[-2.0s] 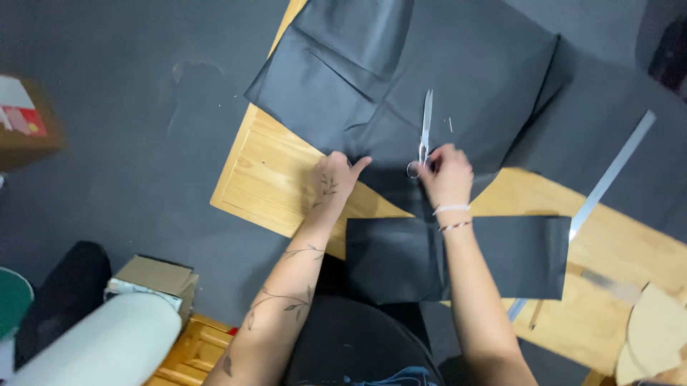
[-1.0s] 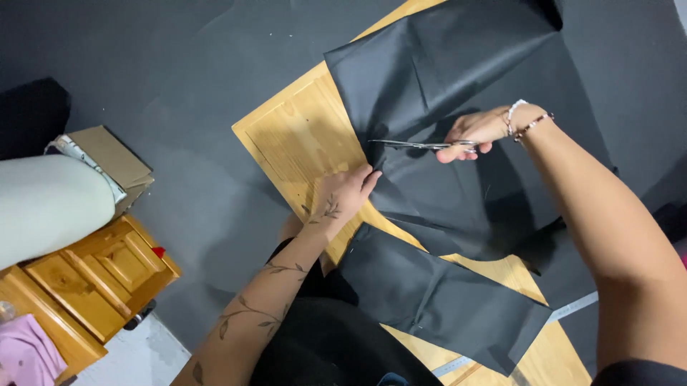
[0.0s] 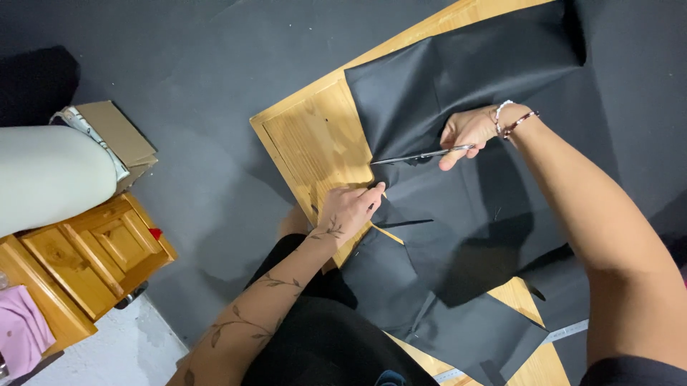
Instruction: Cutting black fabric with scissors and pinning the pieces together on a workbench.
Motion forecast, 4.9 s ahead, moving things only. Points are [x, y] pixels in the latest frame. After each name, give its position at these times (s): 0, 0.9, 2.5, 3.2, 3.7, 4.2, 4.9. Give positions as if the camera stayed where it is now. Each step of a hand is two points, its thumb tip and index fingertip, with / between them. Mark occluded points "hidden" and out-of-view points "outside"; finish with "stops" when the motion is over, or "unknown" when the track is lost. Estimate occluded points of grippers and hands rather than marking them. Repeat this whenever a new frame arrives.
silver scissors: [427, 155] [425, 183] stops
folded black fabric strip: [435, 308] [435, 308] [435, 308] [435, 308] [449, 323] [543, 381] [444, 313]
large black fabric sheet: [515, 188] [526, 214] stops
black fabric scrap: [403, 212] [400, 217] outside outside hidden hidden hidden
left hand: [372, 197]/[384, 186] [395, 209]/[403, 209] outside outside/[498, 382] [465, 325]/[497, 300] outside/[546, 329] [414, 341]/[418, 330]
right hand: [441, 167]/[463, 153] [492, 221]/[511, 227] outside outside outside outside [449, 295]/[462, 293]

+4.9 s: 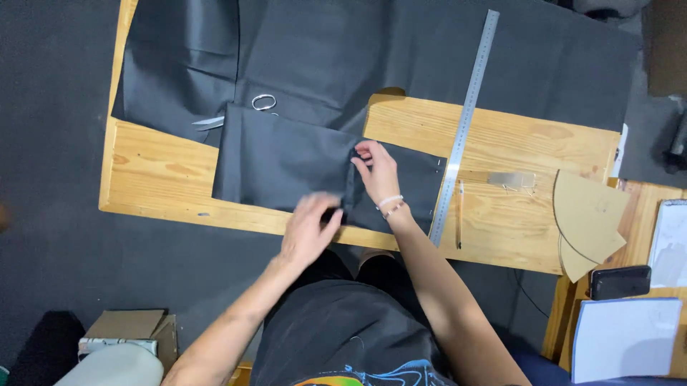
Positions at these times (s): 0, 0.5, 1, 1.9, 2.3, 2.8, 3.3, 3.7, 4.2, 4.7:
folded black fabric strip: [327, 172] [323, 184] [301, 194] [300, 198] [298, 197] [295, 197] [295, 195] [295, 199] [295, 215] [362, 332]
sewing pin: [438, 164] [438, 164] [438, 164] [472, 177] hidden hidden hidden hidden hidden hidden
sewing pin: [433, 209] [433, 209] [433, 209] [433, 209] [427, 221] [425, 221] [497, 213] hidden hidden hidden
left hand: [344, 215]/[342, 205] [330, 188]/[313, 149] [386, 193]/[395, 172] [404, 197]/[405, 165] [401, 206]/[407, 182] [400, 215]/[405, 183] [373, 252]/[386, 212] [359, 235]/[369, 232] [184, 156]/[193, 147] [51, 194]/[102, 171]
right hand: [354, 162]/[357, 150] [383, 159]/[377, 151] [460, 192]/[460, 186] [433, 186]/[434, 180] [402, 218]/[407, 212] [401, 228]/[409, 219] [479, 208]/[482, 206] [405, 209]/[412, 207] [419, 223]/[436, 197] [509, 109]/[502, 98]

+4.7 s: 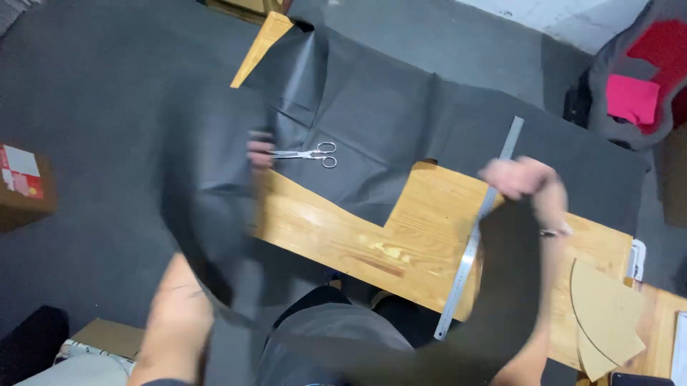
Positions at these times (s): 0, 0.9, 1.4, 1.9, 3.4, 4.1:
folded black fabric strip: [376, 359] [333, 241] [321, 230] [322, 227] [324, 217] [332, 217]
left hand: [169, 172]/[202, 168] [264, 234]/[257, 239] [236, 196]/[228, 182] [416, 235]/[426, 214] [413, 256]/[420, 244] [415, 272]/[425, 244]
right hand: [526, 188]/[520, 179] [404, 230]/[416, 228] [414, 254]/[432, 250] [416, 251]/[424, 244] [410, 289]/[414, 282] [431, 291]/[435, 288]

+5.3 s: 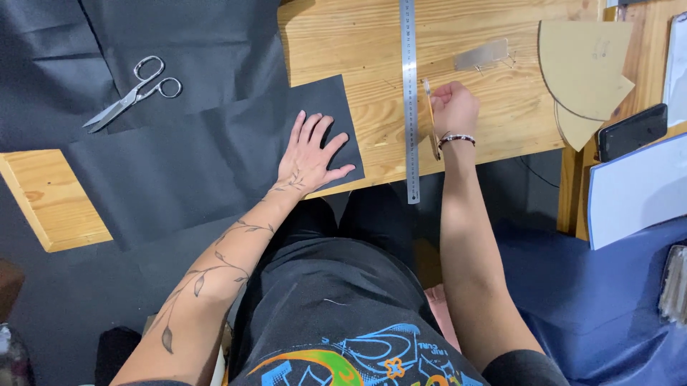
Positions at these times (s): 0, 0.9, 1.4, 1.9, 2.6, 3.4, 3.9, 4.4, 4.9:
sewing pin: hidden [430, 144] [363, 173] [353, 175] [355, 173] [349, 160] stops
left hand: [354, 165]/[345, 136] [356, 171]/[346, 134] [357, 172]/[348, 133] [356, 171]/[346, 134] [344, 152]/[348, 134] [348, 156]/[347, 132] [356, 168]/[350, 126] [356, 172]/[351, 121] [332, 120]/[334, 104]
right hand: [434, 100]/[435, 96] [430, 148]/[429, 144] [362, 175]/[364, 171] [357, 179]/[359, 173] [355, 175]/[358, 172] [349, 156]/[359, 156] [375, 156]/[382, 153] [387, 90]/[393, 88] [335, 89]/[331, 77]

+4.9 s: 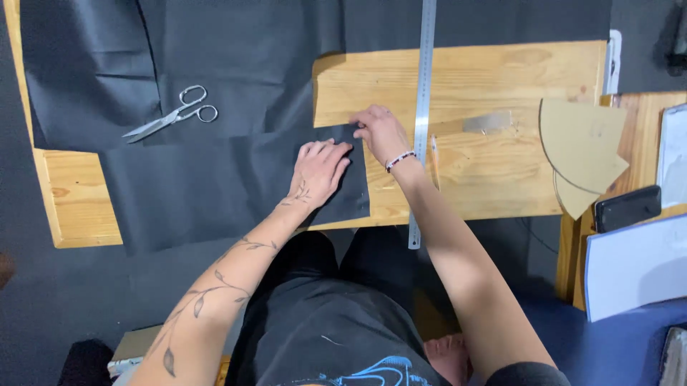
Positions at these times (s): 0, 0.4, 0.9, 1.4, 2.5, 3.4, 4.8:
folded black fabric strip: [236, 184] [236, 185] [237, 185] [236, 188] [239, 186] [237, 188] [281, 193]
left hand: [348, 160]/[352, 146] [345, 145]/[344, 127] [344, 146]/[346, 135] [343, 148]/[349, 137] [346, 135]/[342, 132] [351, 136]/[344, 134] [280, 141]/[277, 131]
right hand: [354, 133]/[352, 122] [366, 133]/[356, 131] [372, 125]/[365, 120] [363, 127]/[359, 121] [360, 135]/[362, 128] [355, 133]/[359, 131] [406, 202]/[413, 187]

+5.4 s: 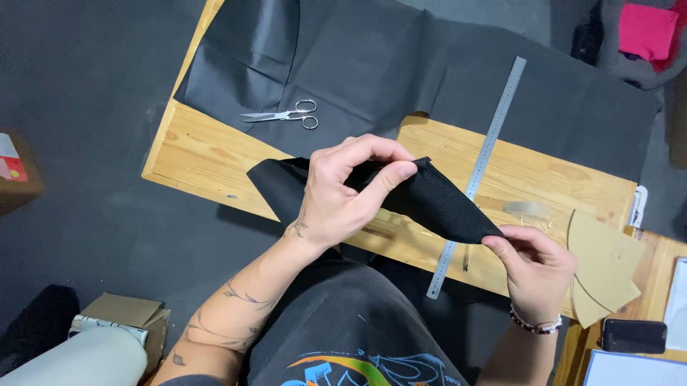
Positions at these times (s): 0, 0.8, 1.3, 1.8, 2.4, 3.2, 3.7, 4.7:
folded black fabric strip: [381, 188] [338, 194] [350, 197] [361, 196] [345, 201] [346, 201] [350, 197] [346, 192]
sewing pin: hidden hidden hidden [457, 203] [481, 190] [461, 216] [457, 218] [451, 216]
left hand: [410, 164]/[408, 166] [451, 208]/[447, 217] [444, 217]/[449, 221] [446, 219]/[446, 225] [437, 214]/[439, 218] [451, 221]/[448, 219] [451, 210]/[446, 211] [447, 205]/[446, 204]
right hand: [484, 239]/[498, 229] [456, 263]/[498, 209] [512, 200]/[502, 210] [445, 198]/[452, 195] [485, 192]/[483, 188] [469, 216]/[489, 219] [465, 220]/[467, 228] [447, 219]/[453, 222]

